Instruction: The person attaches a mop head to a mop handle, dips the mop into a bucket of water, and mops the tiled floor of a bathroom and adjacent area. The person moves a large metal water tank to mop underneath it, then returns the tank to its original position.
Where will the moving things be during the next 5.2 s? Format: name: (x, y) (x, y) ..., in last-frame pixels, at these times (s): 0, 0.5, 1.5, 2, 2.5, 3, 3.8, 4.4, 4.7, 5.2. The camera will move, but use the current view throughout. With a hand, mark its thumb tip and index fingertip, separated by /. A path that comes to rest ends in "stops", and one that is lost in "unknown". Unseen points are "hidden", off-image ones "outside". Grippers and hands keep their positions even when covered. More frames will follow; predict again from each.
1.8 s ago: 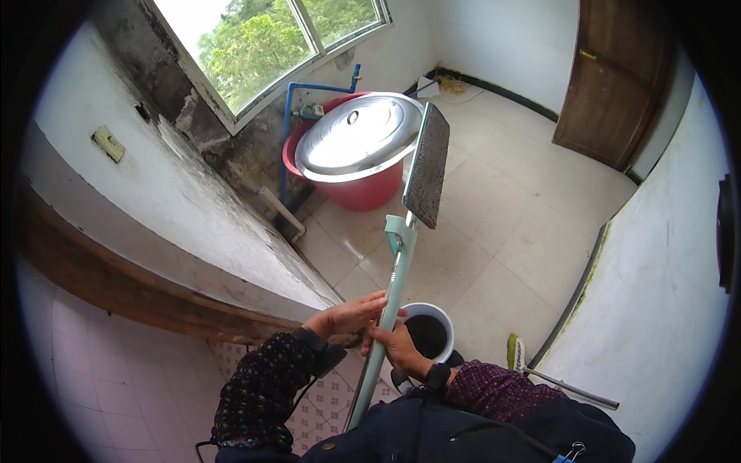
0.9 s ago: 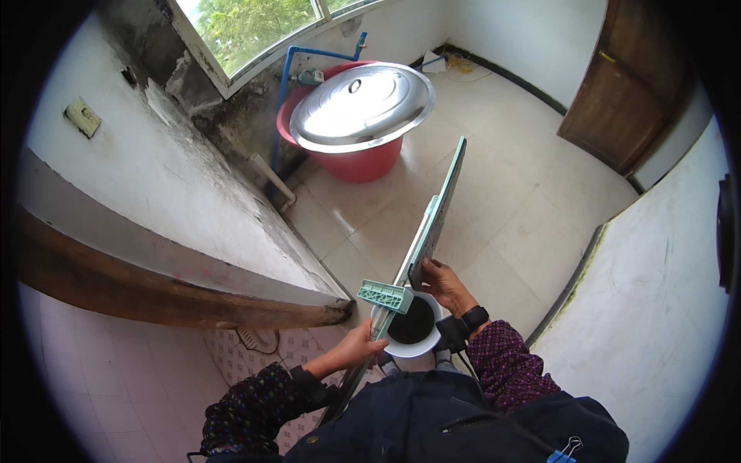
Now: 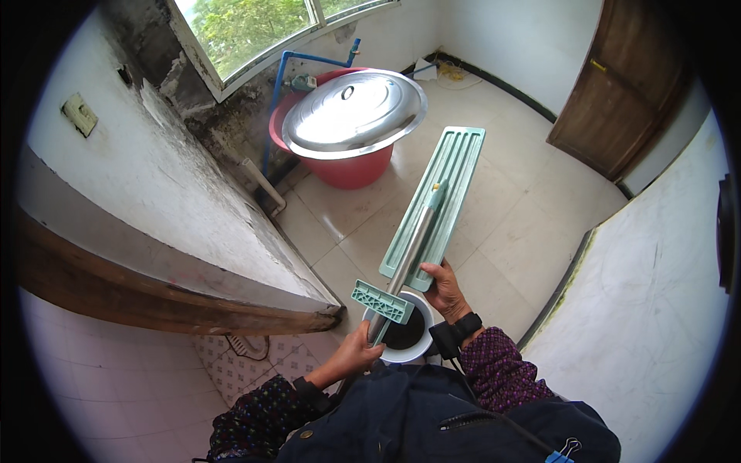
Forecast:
mint green flat mop with metal handle: (386, 303) (392, 305) (397, 302) (401, 319) (393, 326) (397, 323) (392, 323) (393, 320) (386, 329) (381, 334)
left hand: (385, 346)/(373, 335) (393, 350)/(392, 339) (385, 319)/(395, 321) (385, 334)/(405, 309) (399, 338)/(401, 298) (385, 308)/(413, 294) (387, 329)/(386, 297) (398, 330)/(372, 295) (377, 326)/(377, 301) (383, 338)/(365, 315)
right hand: (424, 265)/(420, 247) (434, 260)/(422, 246) (425, 251)/(423, 238) (438, 224)/(437, 201) (423, 233)/(422, 210) (413, 230)/(418, 213) (404, 235)/(411, 221) (400, 233)/(406, 227) (392, 242)/(393, 232) (382, 247)/(385, 238)

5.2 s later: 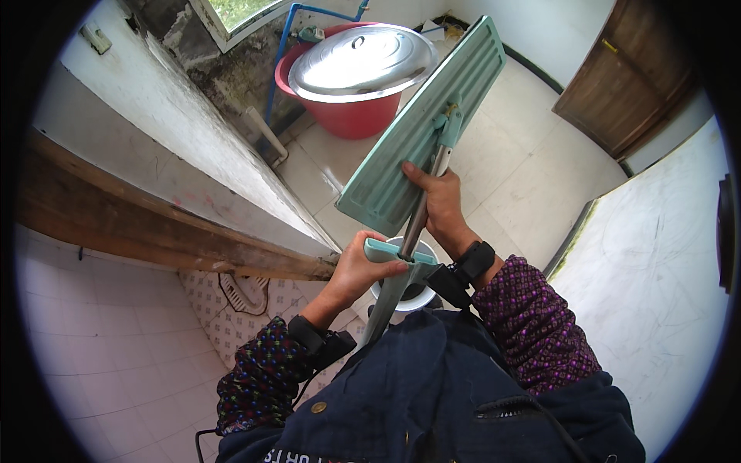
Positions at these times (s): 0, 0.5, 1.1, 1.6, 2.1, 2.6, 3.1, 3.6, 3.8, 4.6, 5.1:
mint green flat mop with metal handle: (403, 259) (397, 281) (385, 288) (385, 272) (390, 266) (394, 261) (388, 279) (355, 299) (345, 310) (334, 319) (342, 299)
left hand: (405, 264)/(384, 241) (382, 282)/(385, 256) (373, 303)/(361, 279) (370, 279)/(364, 261) (386, 273)/(362, 256) (401, 279)/(377, 249) (392, 308)/(398, 229) (365, 321)/(389, 278) (358, 330)/(383, 285) (341, 267)/(365, 295) (332, 243)/(367, 269)
right hand: (409, 163)/(409, 159) (396, 182)/(396, 165) (377, 203)/(375, 179) (377, 180)/(368, 171) (400, 183)/(391, 154) (450, 188)/(421, 173) (417, 185)/(434, 206) (424, 223)/(427, 250) (442, 243)/(422, 285) (388, 264)/(392, 286) (434, 198)/(420, 258)

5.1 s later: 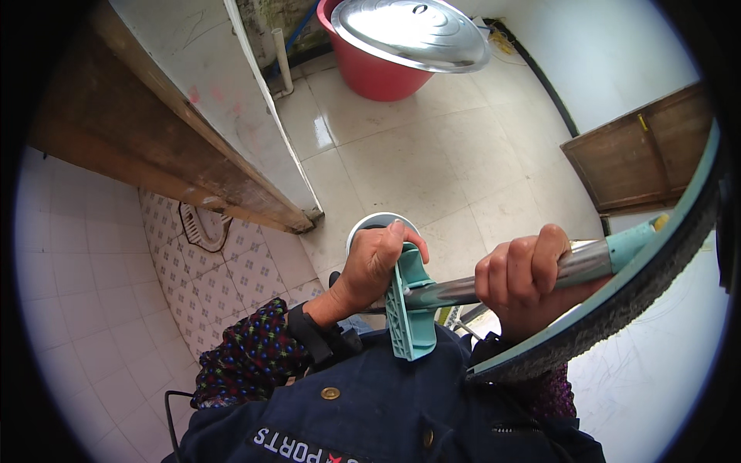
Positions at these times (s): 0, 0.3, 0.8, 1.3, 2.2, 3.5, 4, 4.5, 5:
mint green flat mop with metal handle: (415, 299) (426, 306) (443, 288) (441, 304) (461, 319) (500, 283) (508, 280) (534, 268) (523, 276)
left hand: (399, 221)/(418, 259) (420, 223)/(430, 269) (409, 211)/(431, 247) (432, 222)/(443, 265) (450, 226)/(462, 273) (462, 190)/(479, 231) (497, 171)/(502, 224) (543, 232)/(533, 217) (518, 287)/(532, 226)
right hand: (594, 243)/(547, 286) (602, 238)/(555, 270) (594, 208)/(552, 236) (596, 223)/(560, 256) (656, 301)/(582, 318) (637, 275)/(612, 234) (636, 302)/(622, 255) (617, 266)/(610, 245) (607, 273)/(599, 257)

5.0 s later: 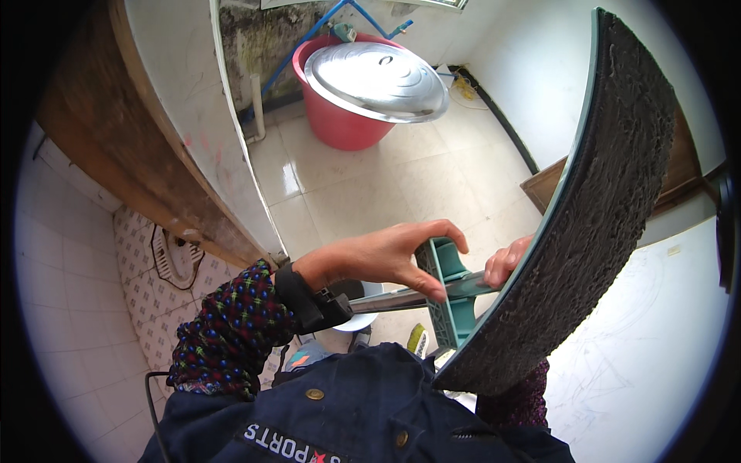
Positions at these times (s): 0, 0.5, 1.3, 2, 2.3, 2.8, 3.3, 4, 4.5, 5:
mint green flat mop with metal handle: (449, 291) (461, 289) (448, 283) (433, 271) (411, 262) (388, 262) (378, 261) (374, 242) (420, 215) (482, 207)
left hand: (447, 301)/(461, 251) (462, 309)/(446, 256) (440, 303)/(433, 270) (428, 273)/(424, 248) (405, 264)/(400, 262) (384, 258)/(383, 250) (371, 253)/(372, 270) (368, 252)/(368, 243) (363, 245)/(359, 233) (266, 362)/(267, 364)
right hand: (523, 278)/(515, 266) (531, 272)/(533, 264) (485, 257)/(488, 264) (461, 235)/(467, 242) (478, 246)/(462, 234) (443, 249)/(438, 243) (445, 234)/(433, 231) (422, 266)/(401, 263) (381, 247)/(373, 255) (457, 211)/(450, 216)

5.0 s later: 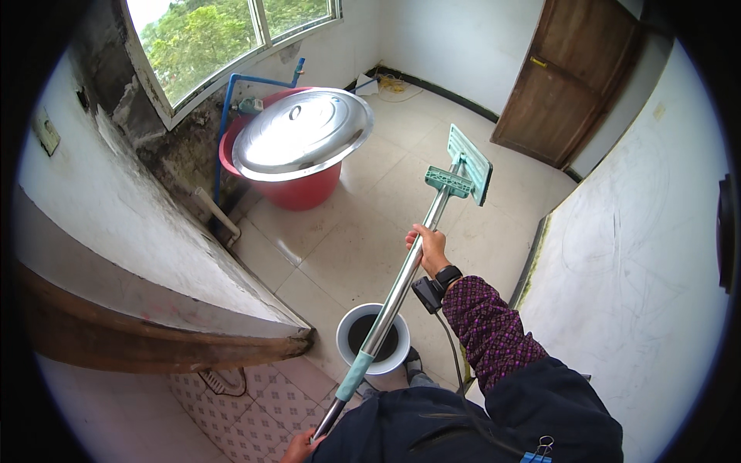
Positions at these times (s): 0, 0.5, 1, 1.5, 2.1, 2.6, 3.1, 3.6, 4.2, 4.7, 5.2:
mint green flat mop with metal handle: (438, 206) (430, 223) (384, 254) (368, 260) (417, 199) (465, 147) (453, 176) (419, 228) (403, 251) (401, 275) (408, 267)
left hand: (317, 434)/(320, 436) (321, 425)/(314, 411) (399, 211)/(386, 203) (348, 236)/(350, 236) (321, 442)/(324, 434) unknown
right hand: (418, 223)/(415, 230) (402, 255)/(405, 259) (357, 299)/(373, 299) (347, 308)/(355, 306) (394, 232)/(401, 233) (449, 158)/(451, 165) (431, 196)/(433, 203) (387, 271)/(393, 276) (462, 219)/(442, 223) (436, 225)/(434, 224) (458, 211)/(451, 210)

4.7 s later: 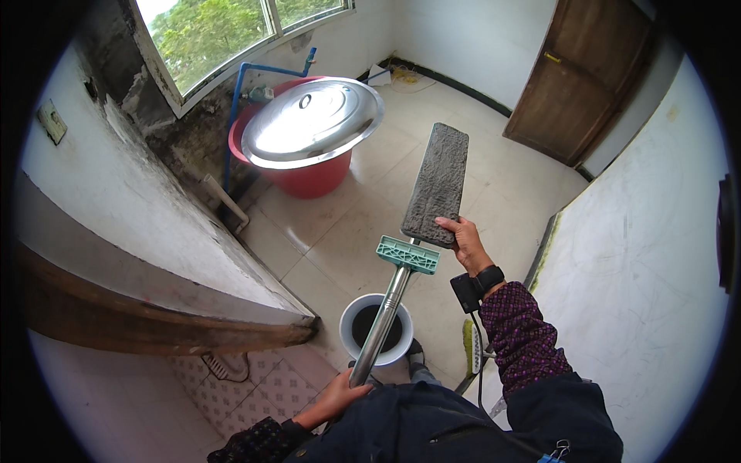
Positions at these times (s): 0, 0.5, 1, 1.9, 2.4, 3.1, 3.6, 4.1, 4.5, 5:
mint green flat mop with metal handle: (404, 266) (411, 258) (410, 260) (398, 289) (388, 307) (373, 325) (365, 312) (353, 318) (353, 325) (366, 327)
left hand: (368, 387)/(363, 376) (359, 377)/(349, 365) (373, 332)/(395, 331) (400, 327)/(392, 326) (398, 338)/(394, 339) (380, 351)/(375, 350) (376, 344)/(364, 353) (362, 345)/(354, 346) (342, 343)/(334, 334) (358, 355)/(348, 346)
right hand: (441, 217)/(440, 215) (464, 204)/(457, 202) (464, 192)/(455, 183) (474, 149)/(458, 147) (478, 171)/(465, 151) (441, 142)/(446, 104) (433, 177)/(415, 152) (487, 40)/(494, 36) (477, 119)/(488, 129) (488, 141)/(499, 148)

